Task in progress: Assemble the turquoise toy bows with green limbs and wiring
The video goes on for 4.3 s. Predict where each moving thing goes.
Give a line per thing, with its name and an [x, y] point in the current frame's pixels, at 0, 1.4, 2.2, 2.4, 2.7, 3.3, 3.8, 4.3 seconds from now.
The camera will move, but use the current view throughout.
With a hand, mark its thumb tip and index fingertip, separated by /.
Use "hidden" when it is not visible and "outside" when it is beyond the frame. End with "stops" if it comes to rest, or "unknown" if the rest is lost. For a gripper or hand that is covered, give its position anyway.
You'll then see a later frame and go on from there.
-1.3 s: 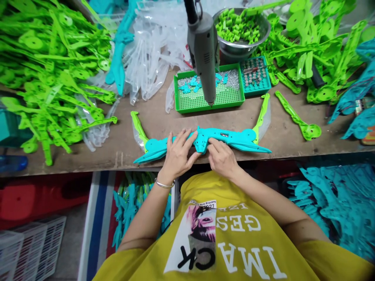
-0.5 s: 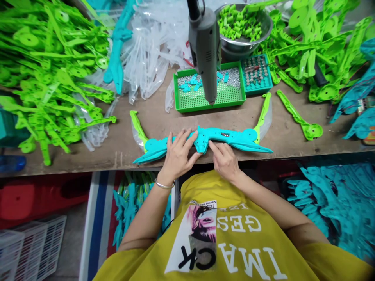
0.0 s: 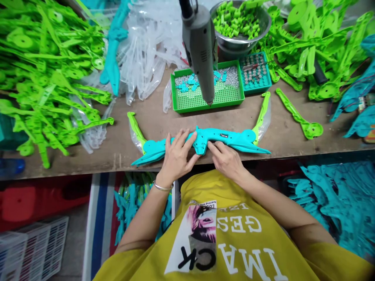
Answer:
left hand: [199, 154]/[197, 133] [201, 154]/[203, 139] stops
right hand: [213, 152]/[206, 142] [212, 120]/[214, 118] [230, 127]/[228, 129] [230, 133]/[225, 135] [228, 133]/[224, 137] [226, 133]/[222, 131] [222, 136]/[221, 131] [224, 131]/[226, 131]

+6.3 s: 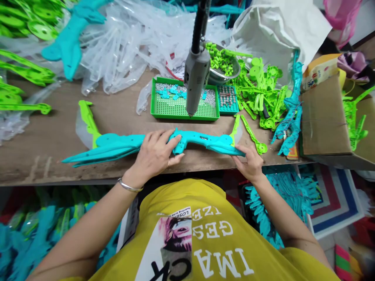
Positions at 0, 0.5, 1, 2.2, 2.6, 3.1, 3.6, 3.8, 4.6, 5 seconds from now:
turquoise toy bow with green limbs: [178, 140] [176, 144] [165, 144] [166, 143] [165, 143] [162, 141] [169, 140] [178, 141] [169, 151] [166, 153]
left hand: [182, 152]/[181, 137] [178, 157]/[179, 142] [203, 158]/[196, 159] [207, 162]/[198, 160] [209, 161]/[200, 159] [213, 155]/[207, 149] [212, 162]/[210, 154] [174, 163]/[178, 161] [106, 166]/[127, 162] [101, 155]/[118, 162]
right hand: [232, 154]/[234, 147] [229, 158]/[227, 157] [212, 171]/[214, 172] [216, 170]/[217, 172] [213, 172]/[211, 177] [140, 129]/[143, 132] [113, 124]/[137, 130] [122, 126]/[141, 133] [116, 145]/[140, 150] [121, 155]/[142, 158]

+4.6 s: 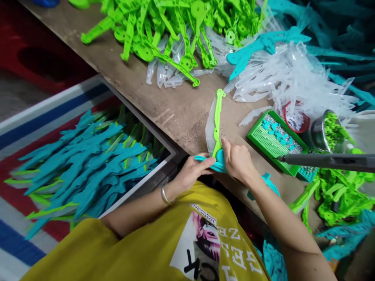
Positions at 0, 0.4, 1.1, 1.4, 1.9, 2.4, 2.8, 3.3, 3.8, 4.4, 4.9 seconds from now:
turquoise toy bow with green limbs: [262, 183] [260, 183] [261, 180] [258, 177] [259, 175] [256, 172] [257, 172] [263, 173] [269, 170] stops
left hand: [216, 157]/[218, 158] [216, 145]/[212, 153] [215, 172]/[210, 171] [210, 168]/[208, 173] [211, 163]/[216, 145] [215, 171]/[221, 128] [218, 172]/[225, 132] [215, 160]/[214, 165] [225, 154]/[220, 154] [238, 153]/[233, 152] [224, 141]/[224, 147]
right hand: [222, 141]/[222, 151] [217, 150]/[219, 158] [216, 150]/[224, 159] [215, 151]/[223, 162] [221, 148]/[225, 161] [219, 155]/[225, 169] [218, 155]/[224, 167] [222, 141]/[228, 156] [226, 131]/[230, 148] [228, 131]/[226, 138] [229, 132]/[232, 143]

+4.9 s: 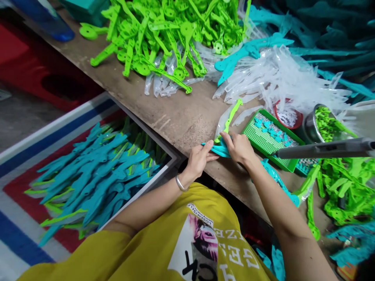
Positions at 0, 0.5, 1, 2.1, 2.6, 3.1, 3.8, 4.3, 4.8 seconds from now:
turquoise toy bow with green limbs: [262, 168] [262, 168] [263, 168] [261, 164] [261, 167] [256, 166] [254, 168] [243, 169] [250, 169]
grey electric screwdriver: [325, 149] [325, 149] [322, 150] [305, 127] [304, 148] [325, 148] [349, 149] [335, 150] [335, 147]
left hand: [214, 140]/[217, 147] [212, 142]/[208, 143] [216, 142]/[209, 144] [216, 141]/[212, 143] [215, 141]/[213, 144] [215, 142]/[213, 146] [207, 140]/[200, 140] [195, 142]/[190, 137] [202, 147]/[199, 137]
right hand: [221, 132]/[226, 143] [220, 133]/[227, 138] [298, 145]/[316, 140] [281, 114]/[281, 117] [255, 132]/[257, 125] unknown

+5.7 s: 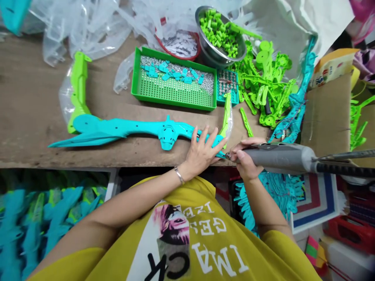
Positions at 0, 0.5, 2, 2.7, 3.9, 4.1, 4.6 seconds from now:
grey electric screwdriver: [275, 158] [259, 149] [187, 42] stops
left hand: [221, 157]/[228, 139] [219, 156]/[227, 139] [191, 140]/[190, 130] [190, 139]/[186, 127] [128, 83]/[119, 70] [127, 80]/[133, 71] [160, 134]/[164, 131]
right hand: [237, 152]/[240, 146] [224, 155]/[229, 151] [209, 105]/[215, 86] [199, 138]/[192, 139] [213, 104]/[209, 103] [203, 86]/[197, 85] [205, 80]/[201, 82]

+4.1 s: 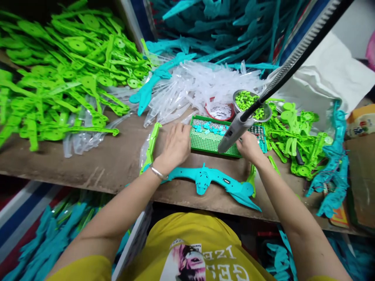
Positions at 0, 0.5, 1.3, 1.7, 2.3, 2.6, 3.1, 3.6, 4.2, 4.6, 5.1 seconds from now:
grey electric screwdriver: [235, 131] [235, 131] [235, 131] [235, 131] [235, 131] [235, 131] [235, 131] [235, 131] [254, 121] [259, 126] [248, 124]
left hand: [186, 137]/[191, 131] [204, 180]/[207, 178] [230, 181]/[228, 182] [228, 183]/[231, 179] [227, 182]/[227, 181] [226, 182]/[227, 181] [224, 184]/[227, 180] [225, 185]/[227, 180] [225, 194]/[231, 183] [226, 198]/[234, 187] [228, 199]/[233, 188]
right hand: [237, 138]/[232, 136] [238, 133]/[234, 134] [237, 180]/[237, 175] [230, 182]/[236, 185] [248, 179]/[246, 178] [248, 179]/[246, 178] [253, 179]/[249, 177] [247, 160]/[253, 149] [238, 128]/[243, 113] [237, 123]/[235, 119] [232, 122]/[229, 121]

